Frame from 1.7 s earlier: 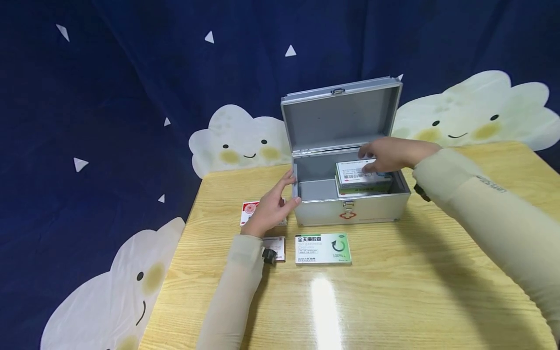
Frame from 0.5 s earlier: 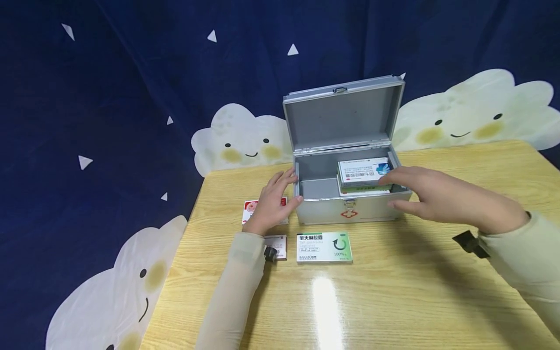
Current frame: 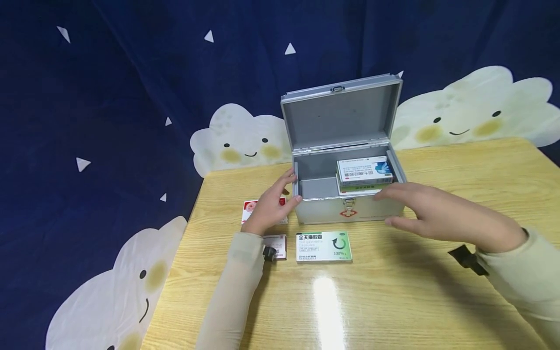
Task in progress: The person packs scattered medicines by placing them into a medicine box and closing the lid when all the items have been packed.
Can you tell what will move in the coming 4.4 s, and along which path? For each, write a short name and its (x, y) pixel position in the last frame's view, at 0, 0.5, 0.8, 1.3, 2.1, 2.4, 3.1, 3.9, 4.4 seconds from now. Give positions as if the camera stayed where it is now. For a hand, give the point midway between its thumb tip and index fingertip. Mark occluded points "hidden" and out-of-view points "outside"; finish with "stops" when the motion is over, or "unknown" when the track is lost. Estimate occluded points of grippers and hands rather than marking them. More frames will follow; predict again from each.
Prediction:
right hand: (381, 211) (374, 221) (369, 231) (356, 247) (339, 249) (337, 249) (336, 249) (334, 253) (332, 248)

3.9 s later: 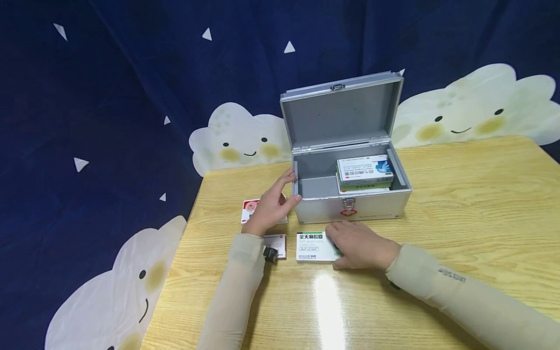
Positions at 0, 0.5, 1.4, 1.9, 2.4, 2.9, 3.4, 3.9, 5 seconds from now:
white and green medicine box: (325, 246) (324, 246) (327, 246) (330, 245) (329, 246) (336, 243) (344, 243) (348, 245) (366, 223)
right hand: (334, 253) (331, 248) (331, 246) (334, 245) (335, 246) (341, 242) (350, 241) (355, 244) (373, 225)

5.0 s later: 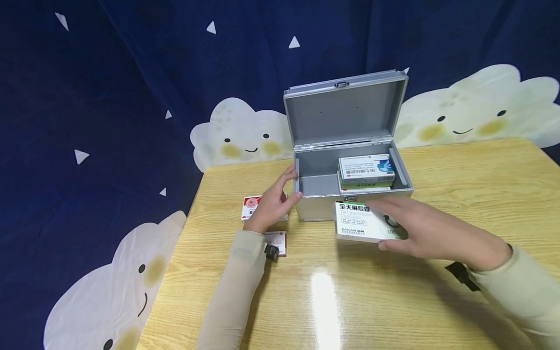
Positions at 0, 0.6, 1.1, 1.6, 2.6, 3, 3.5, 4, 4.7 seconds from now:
white and green medicine box: (368, 222) (378, 194) (376, 179) (370, 173) (367, 165) (364, 165) (363, 165) (364, 165) (366, 162)
right hand: (374, 224) (386, 197) (384, 181) (376, 174) (371, 165) (370, 170) (373, 172) (376, 172) (378, 168)

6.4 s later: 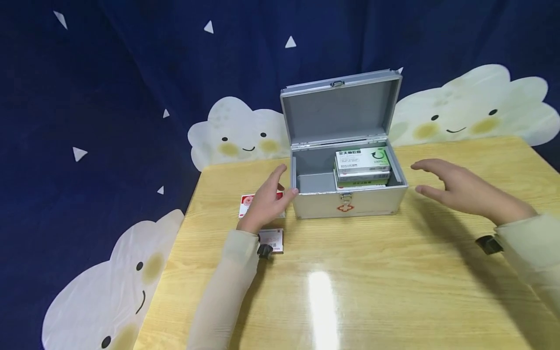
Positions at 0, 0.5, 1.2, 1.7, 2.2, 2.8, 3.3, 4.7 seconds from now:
left hand: (295, 177) (285, 198) (282, 210) (283, 216) (283, 216) (273, 215) (261, 216) (266, 243)
right hand: (416, 178) (409, 174) (393, 171) stops

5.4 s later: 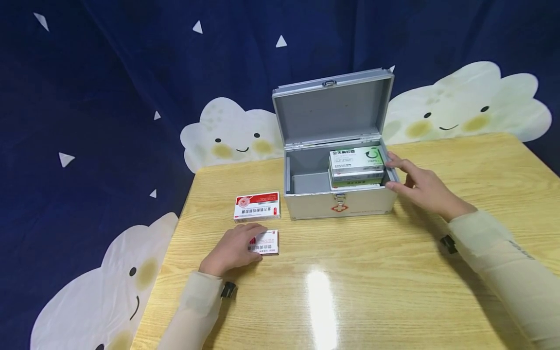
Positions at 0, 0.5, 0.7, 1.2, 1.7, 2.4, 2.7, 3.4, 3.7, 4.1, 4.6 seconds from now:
small white medicine box with red arcs: (257, 242) (257, 239) (258, 236) (254, 234) (254, 223) (267, 205) (280, 187) (295, 160) (301, 158) (304, 166) (306, 168)
left hand: (267, 243) (265, 239) (265, 234) (261, 227) (258, 210) (265, 183) (281, 166) (296, 142) (304, 143) (310, 157) (309, 158)

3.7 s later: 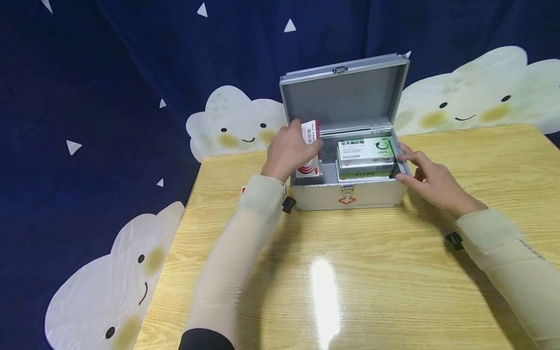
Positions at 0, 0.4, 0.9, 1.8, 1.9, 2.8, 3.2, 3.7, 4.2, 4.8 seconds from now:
small white medicine box with red arcs: (308, 150) (311, 158) (313, 160) (323, 167) (322, 167) (324, 169) (324, 172) (323, 173) hidden hidden
left hand: (312, 134) (317, 149) (316, 149) (325, 157) (324, 158) (323, 160) stops

